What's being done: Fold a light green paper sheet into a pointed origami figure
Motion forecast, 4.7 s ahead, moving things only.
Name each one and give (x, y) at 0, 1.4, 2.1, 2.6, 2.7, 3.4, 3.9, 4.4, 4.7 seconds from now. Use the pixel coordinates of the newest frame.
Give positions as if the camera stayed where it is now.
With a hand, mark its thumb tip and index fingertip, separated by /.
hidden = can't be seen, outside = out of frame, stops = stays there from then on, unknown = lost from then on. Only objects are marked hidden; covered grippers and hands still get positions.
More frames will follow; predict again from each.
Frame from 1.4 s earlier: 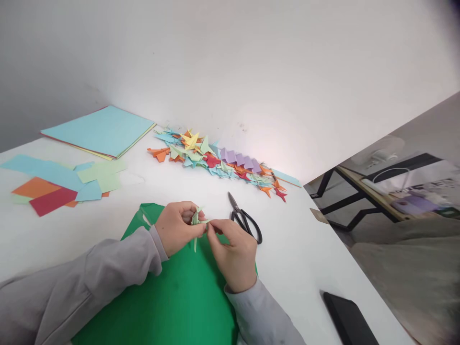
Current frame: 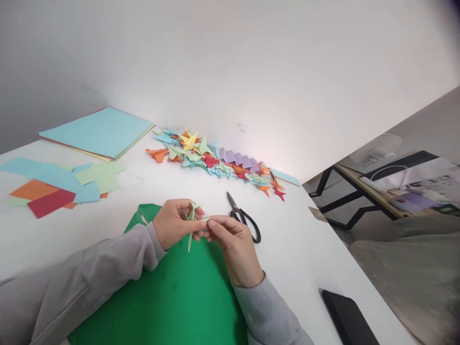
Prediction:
light green origami figure: (193, 218) (191, 221) (192, 221) (191, 219) (191, 219) (193, 221) (190, 215) (189, 210) (194, 206)
left hand: (211, 224)/(204, 218) (203, 229)/(200, 221) (205, 231)/(201, 221) (207, 228)/(201, 219) (207, 228)/(202, 218) (208, 230)/(202, 221) (203, 223)/(198, 215) (204, 215)/(196, 209) (205, 220)/(197, 201)
right hand: (208, 220)/(205, 223) (201, 228)/(202, 231) (201, 230)/(201, 233) (204, 226)/(203, 231) (204, 225)/(202, 230) (204, 227)/(205, 230) (204, 224)/(203, 228) (192, 234)/(193, 243) (206, 220)/(207, 224)

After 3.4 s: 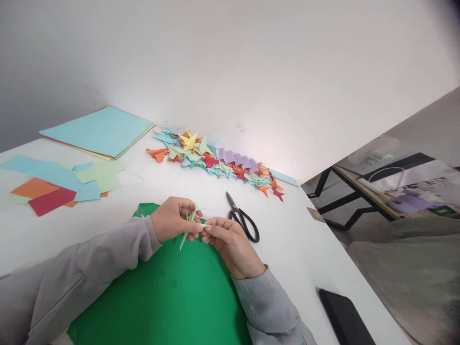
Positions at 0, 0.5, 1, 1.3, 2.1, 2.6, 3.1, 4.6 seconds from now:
light green origami figure: (192, 219) (190, 213) (189, 209) (193, 205) (204, 230) (204, 236) (197, 217) (191, 225)
left hand: (207, 229)/(202, 220) (202, 222)/(198, 214) (204, 214)/(196, 208) (204, 219)/(196, 200) (214, 226)/(210, 218) (213, 245)/(216, 233) (204, 223)/(209, 217) (208, 221)/(200, 221)
right hand: (204, 225)/(204, 228) (203, 222)/(202, 227) (191, 232)/(192, 242) (206, 219)/(206, 223) (218, 212)/(217, 216) (214, 214)/(213, 216) (212, 221)/(211, 218) (207, 223)/(203, 228)

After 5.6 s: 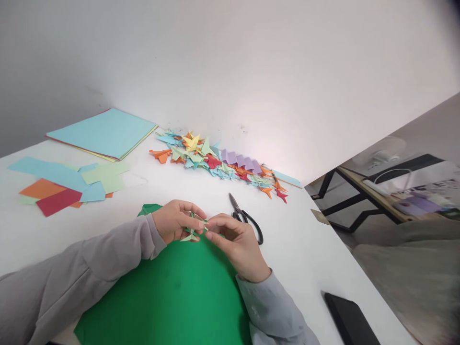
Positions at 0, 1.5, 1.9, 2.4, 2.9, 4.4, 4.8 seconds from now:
light green origami figure: (193, 227) (194, 227) (193, 228) (191, 232) (192, 231) (190, 236) (189, 237)
left hand: (210, 228)/(205, 219) (205, 232)/(207, 223) (206, 232)/(206, 224) (207, 232)/(206, 225) (209, 233)/(204, 226) (202, 233)/(202, 227) (201, 235)/(202, 230)
right hand: (206, 233)/(203, 226) (204, 232)/(207, 231) (205, 239)/(206, 230) (204, 236)/(205, 233) (207, 235)/(204, 231) (205, 238)/(203, 237) (204, 239)/(201, 239)

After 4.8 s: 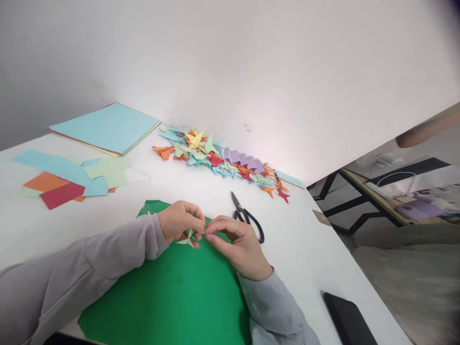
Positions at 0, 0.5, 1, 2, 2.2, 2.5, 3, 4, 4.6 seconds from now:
right hand: (207, 235)/(204, 236) (206, 233)/(204, 235) (206, 231)/(205, 231) (207, 226)/(207, 226) (207, 226)/(208, 226) (207, 226)/(209, 224) (208, 228)/(207, 227) (209, 225)/(207, 231) (208, 227)/(208, 231)

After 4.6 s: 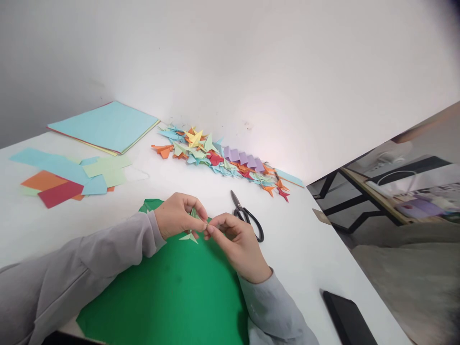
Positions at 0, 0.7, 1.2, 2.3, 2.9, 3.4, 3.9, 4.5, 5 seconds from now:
right hand: (207, 226)/(207, 230) (209, 228)/(206, 224) (209, 225)/(207, 227) (210, 220)/(208, 225) (210, 219)/(208, 224) (209, 220)/(207, 223) stops

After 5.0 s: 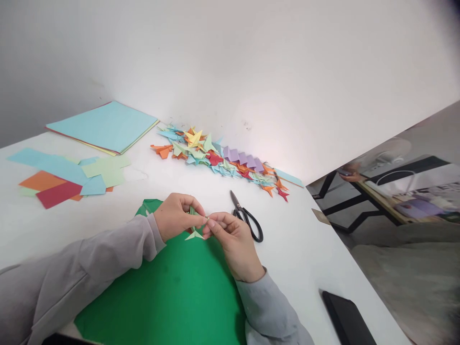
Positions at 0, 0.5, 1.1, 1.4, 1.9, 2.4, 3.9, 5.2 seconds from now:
left hand: (206, 220)/(204, 218) (208, 220)/(204, 218) (207, 218)/(203, 215) (206, 217)/(203, 216) (205, 218)/(203, 217) (206, 220)/(206, 219) (207, 217)/(209, 216) (216, 227)/(204, 218)

